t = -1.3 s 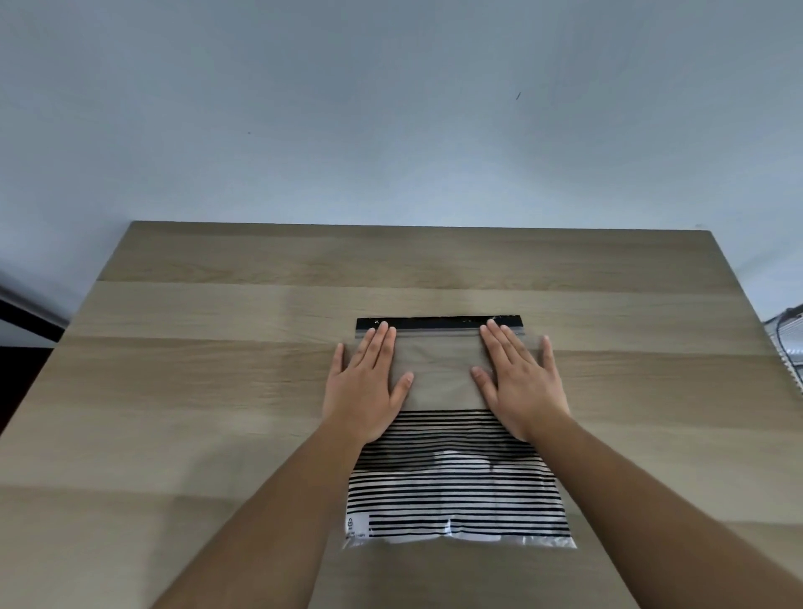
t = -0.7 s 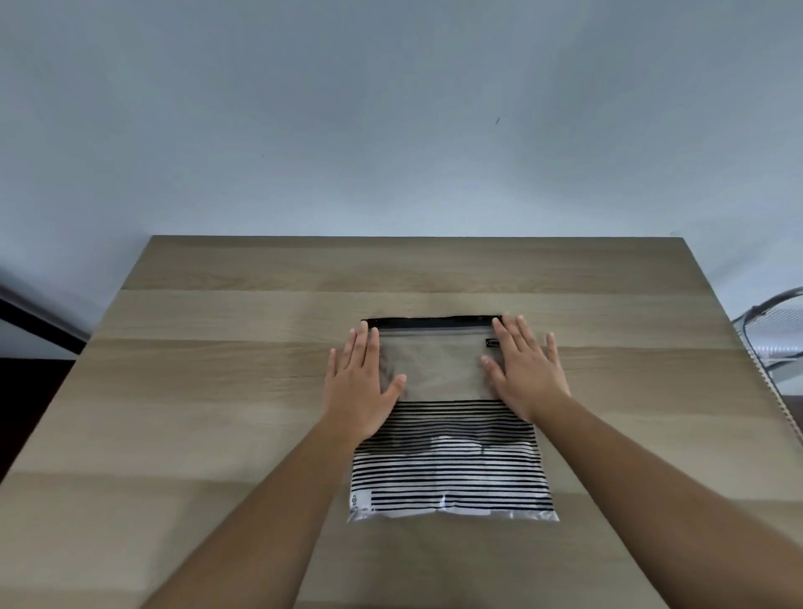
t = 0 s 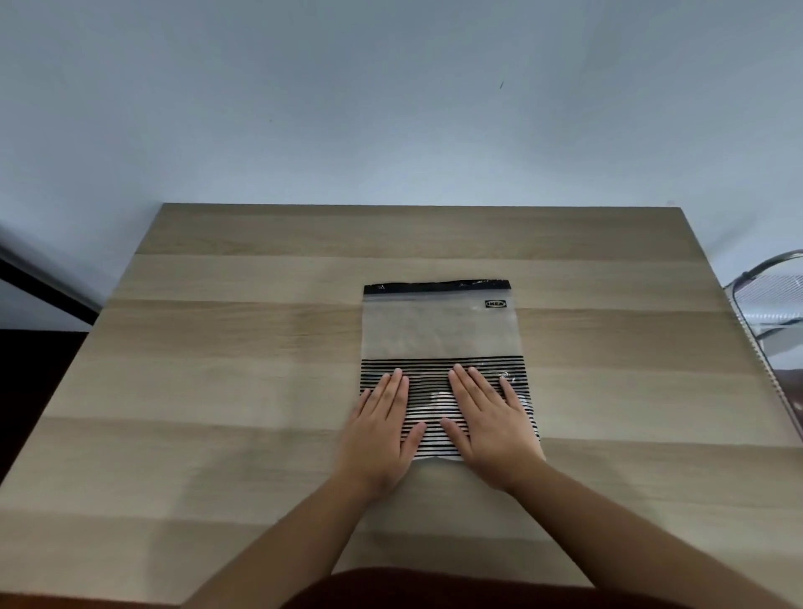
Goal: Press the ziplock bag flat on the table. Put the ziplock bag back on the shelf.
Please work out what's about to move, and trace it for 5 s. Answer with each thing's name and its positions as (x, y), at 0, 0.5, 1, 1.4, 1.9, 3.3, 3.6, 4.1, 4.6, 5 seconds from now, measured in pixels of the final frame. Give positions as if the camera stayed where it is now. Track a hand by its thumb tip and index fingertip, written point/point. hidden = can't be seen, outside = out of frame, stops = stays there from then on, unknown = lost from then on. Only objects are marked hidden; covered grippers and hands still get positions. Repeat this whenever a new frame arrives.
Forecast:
clear ziplock bag with black stripes: (443, 365) (443, 365) (443, 365) (443, 365) (443, 365) (443, 365) (451, 382) (510, 389) (592, 350) (744, 357)
left hand: (421, 421)/(404, 373) (383, 381)/(371, 346) (417, 343)/(406, 310) (398, 341)/(387, 306) (387, 327)/(371, 294) (379, 370)/(365, 360) (382, 370)/(376, 353) (439, 414)/(427, 345) (524, 359)/(507, 285) (659, 367)/(649, 281)
right hand: (444, 415)/(454, 368) (538, 368)/(551, 333) (429, 341)/(439, 305) (465, 340)/(476, 304) (490, 300)/(510, 272) (506, 374)/(519, 362) (525, 365)/(523, 366) (579, 399)/(562, 341) (665, 388)/(667, 311) outside

